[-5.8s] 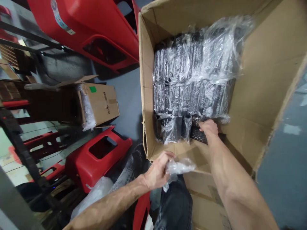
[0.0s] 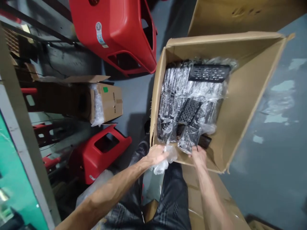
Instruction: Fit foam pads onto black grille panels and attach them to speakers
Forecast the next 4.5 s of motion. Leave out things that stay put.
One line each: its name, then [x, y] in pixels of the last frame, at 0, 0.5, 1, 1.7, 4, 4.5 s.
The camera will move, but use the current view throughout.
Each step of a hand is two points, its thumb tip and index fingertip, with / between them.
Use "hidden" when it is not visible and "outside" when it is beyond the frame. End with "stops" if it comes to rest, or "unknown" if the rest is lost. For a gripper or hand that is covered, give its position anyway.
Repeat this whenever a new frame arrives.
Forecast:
bunch of clear plastic bags: [164, 160] [170, 127] [189, 90] [175, 144] [183, 152] [170, 92]
black perforated grille panel: [189, 139] [189, 135] [183, 114] [176, 89] stops
left hand: [169, 153]/[163, 156] [190, 123]/[184, 121] [200, 76]/[192, 86] [182, 122]/[177, 125] [195, 143]/[192, 136] [183, 97]/[175, 86]
right hand: [190, 145]/[189, 147] [203, 143]/[198, 140] [182, 131]/[183, 132] [190, 117]/[192, 123] [283, 98]/[284, 83] unknown

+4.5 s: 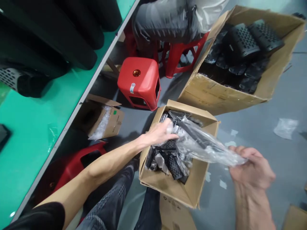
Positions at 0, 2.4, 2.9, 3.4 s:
bunch of clear plastic bags: [169, 132] [133, 172] [124, 180] [128, 178]
left hand: [175, 137]/[172, 129] [125, 182]/[128, 177] [111, 207]/[114, 205] [129, 188]/[128, 182]
right hand: [244, 153]/[245, 159] [175, 158]/[175, 158] [153, 157]/[160, 156] unknown

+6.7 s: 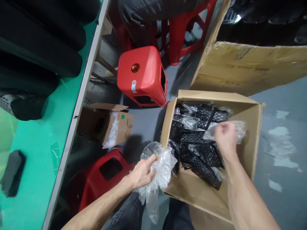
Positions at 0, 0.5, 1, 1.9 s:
bunch of clear plastic bags: [158, 171] [154, 180] [151, 187] [146, 198]
clear plastic bag: [224, 132] [190, 111] [249, 124] hidden
left hand: [154, 171]/[159, 164] [150, 188]/[154, 181] [147, 190]/[151, 185] [144, 201]/[143, 199]
right hand: [216, 126]/[219, 125] [179, 115]/[178, 117] [250, 130]/[256, 130] [172, 163]/[176, 163]

